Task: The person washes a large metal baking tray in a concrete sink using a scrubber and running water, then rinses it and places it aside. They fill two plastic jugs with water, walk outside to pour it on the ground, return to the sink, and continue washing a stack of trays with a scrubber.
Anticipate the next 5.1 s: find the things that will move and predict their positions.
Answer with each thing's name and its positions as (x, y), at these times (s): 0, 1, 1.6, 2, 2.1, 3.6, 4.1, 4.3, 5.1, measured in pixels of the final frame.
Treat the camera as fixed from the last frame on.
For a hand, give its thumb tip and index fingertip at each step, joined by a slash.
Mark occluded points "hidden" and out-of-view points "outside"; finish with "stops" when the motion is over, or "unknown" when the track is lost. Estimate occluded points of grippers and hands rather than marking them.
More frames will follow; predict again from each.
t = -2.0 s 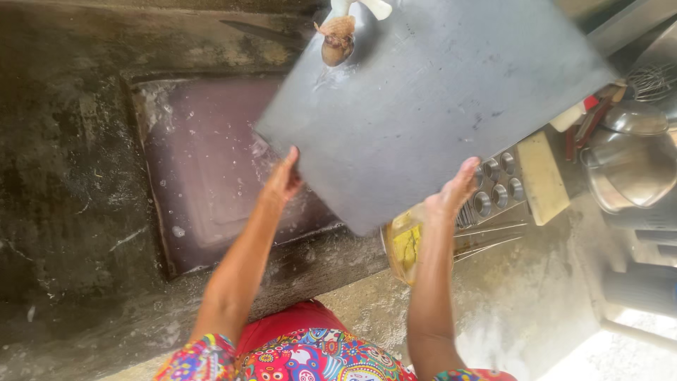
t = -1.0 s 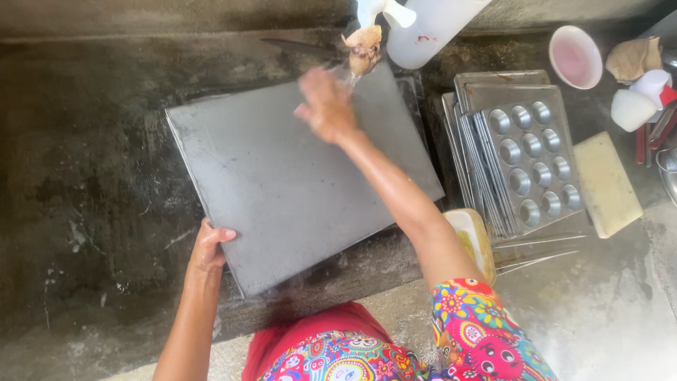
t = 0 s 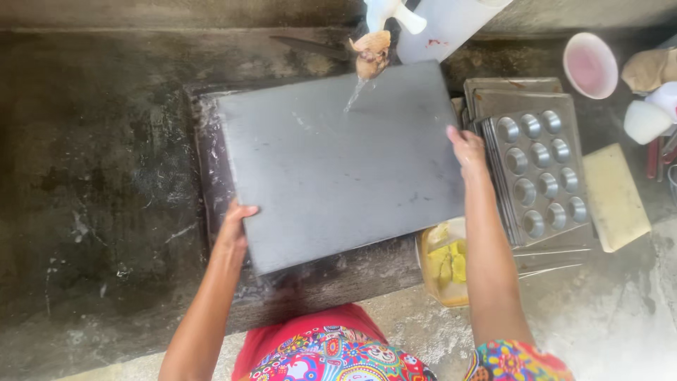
large grey metal baking tray: (344, 164) (305, 105) (216, 144) (282, 174) (289, 177) (316, 163) (341, 162) (358, 159) (311, 183)
left hand: (256, 209)/(253, 187) (171, 106)/(177, 111) (15, 207)/(39, 207) (178, 235)/(171, 206) (195, 239)/(188, 207) (237, 241)/(234, 213) (258, 233)/(255, 209) (267, 224)/(265, 202) (242, 243)/(237, 225)
right hand: (450, 127)/(461, 131) (426, 109)/(425, 111) (337, 93)/(325, 84) (392, 145)/(379, 114) (395, 149)/(381, 121) (340, 98)/(342, 80) (322, 120)/(322, 97) (327, 121)/(329, 99) (318, 77)/(309, 33)

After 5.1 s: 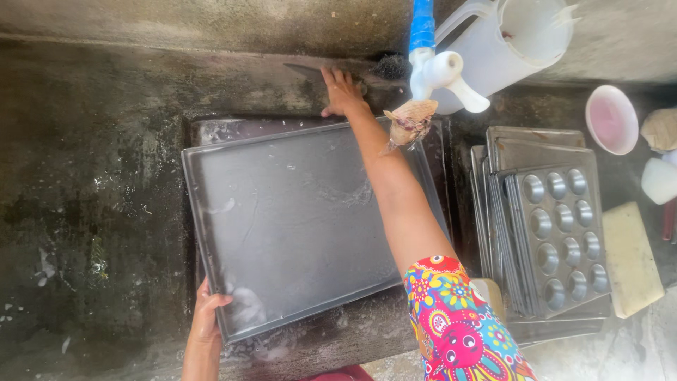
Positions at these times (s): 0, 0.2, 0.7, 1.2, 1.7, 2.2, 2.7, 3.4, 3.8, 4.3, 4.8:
large grey metal baking tray: (312, 228) (297, 221) (294, 221) (273, 197) (280, 194) (276, 189) (276, 190) (298, 177) (297, 182) (292, 183) (278, 175)
kitchen knife: (326, 76) (342, 84) (319, 67) (368, 137) (353, 123) (349, 118) (352, 111) (209, 188) (206, 189) (281, 280) (343, 218)
left hand: (230, 294)/(226, 270) (222, 298)/(220, 276) (221, 301)/(218, 270) (218, 288)/(211, 257) (232, 293)/(219, 254) (230, 289)/(216, 250) (230, 285)/(216, 247) (245, 275)/(233, 243) (247, 275)/(230, 243) (225, 247)/(223, 242) (219, 244)/(211, 241)
right hand: (329, 111)/(323, 64) (335, 106)/(308, 81) (344, 80)/(341, 84) (372, 142)/(370, 129) (355, 129)/(354, 110) (346, 124)/(352, 107) (352, 117)/(352, 102) (224, 188)/(208, 172) (227, 182)/(203, 174) (286, 258)/(275, 269) (346, 205)/(342, 205)

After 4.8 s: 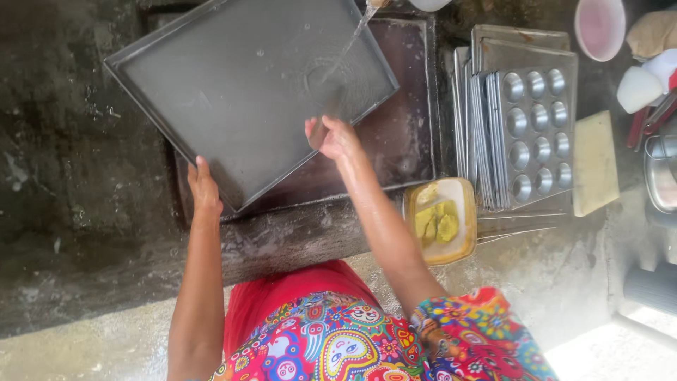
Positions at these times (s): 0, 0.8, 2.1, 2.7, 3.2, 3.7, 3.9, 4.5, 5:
large grey metal baking tray: (252, 85) (241, 113) (428, 82) (318, 129) (475, 61) (510, 78) (506, 131) (334, 121) (236, 159)
kitchen knife: (323, 125) outside outside stops
left hand: (198, 157)/(191, 158) (183, 178)/(169, 164) (285, 129)/(299, 136) (181, 166)/(181, 159) (299, 93)/(322, 101) (343, 52)/(373, 60) (333, 90)/(345, 97) (257, 168)/(259, 140) (145, 238)/(133, 202)
right hand: (325, 115)/(321, 115) outside (558, 79)/(568, 62) (441, 133)/(444, 121) (631, 68)/(643, 61) outside (656, 128)/(664, 108) (288, 49)/(288, 18) (335, 44)/(350, 27)

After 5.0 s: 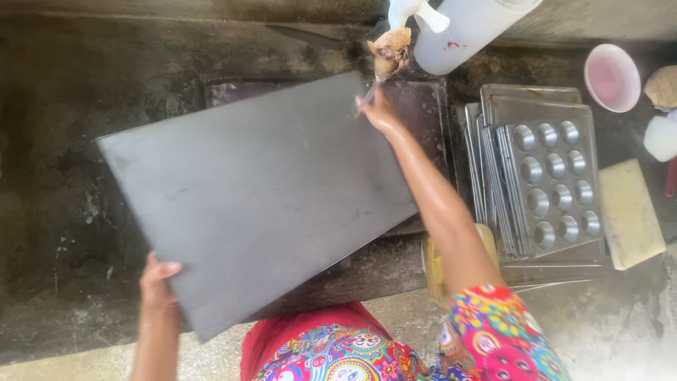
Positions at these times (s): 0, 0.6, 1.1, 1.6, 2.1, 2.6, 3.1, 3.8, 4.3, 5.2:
large grey metal baking tray: (264, 199) (389, 157) (444, 135) (393, 115) (413, 132) (289, 144) (426, 144) (342, 137) (311, 161) outside
left hand: (180, 265)/(174, 233) (254, 174)/(273, 174) (340, 154)/(343, 146) (323, 39)/(320, 36) (298, 143)/(286, 138) (193, 178)/(190, 147) (296, 146)/(303, 161) (248, 181)/(242, 136) (225, 229)/(213, 183) outside
right hand: (356, 103)/(370, 89) (514, 154)/(508, 146) (553, 211)/(546, 200) (482, 154)/(471, 132) (424, 206)/(448, 182) (430, 125)/(421, 129) (580, 110)/(573, 119) (437, 140)/(435, 126) (426, 17)/(422, 9) (1, 245)/outside

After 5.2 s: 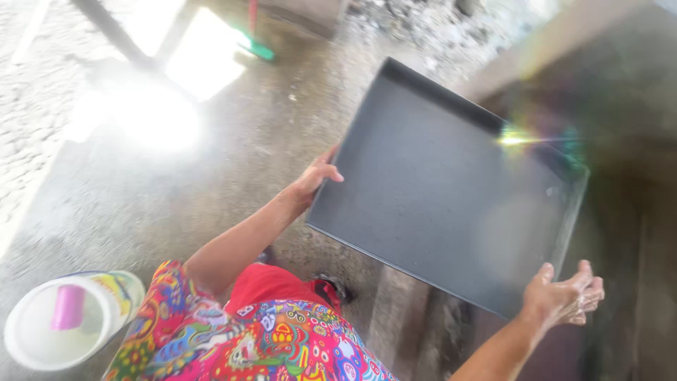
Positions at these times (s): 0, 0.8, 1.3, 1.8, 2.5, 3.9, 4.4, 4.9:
large grey metal baking tray: (450, 190) (47, 142) outside outside outside outside outside outside
left hand: (338, 181)/(354, 145) outside outside outside outside outside outside outside
right hand: (546, 271)/(576, 267) (168, 66)/(167, 65) outside outside outside outside outside outside

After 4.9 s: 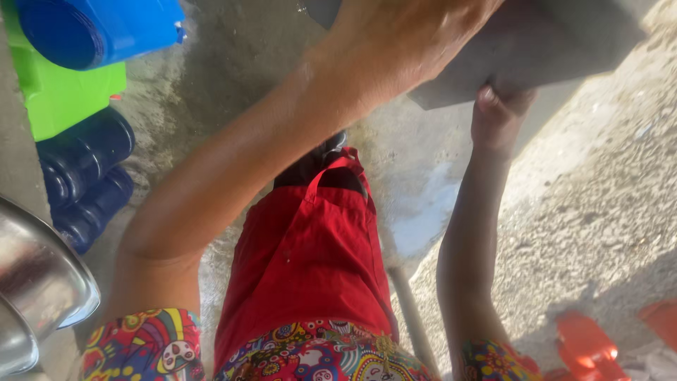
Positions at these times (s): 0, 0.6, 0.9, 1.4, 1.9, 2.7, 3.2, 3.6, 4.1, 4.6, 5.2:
large grey metal baking tray: (518, 42) outside outside outside hidden outside outside outside hidden hidden hidden
left hand: (466, 19)/(482, 7) outside outside outside unknown
right hand: (482, 91)/(506, 47) outside unknown

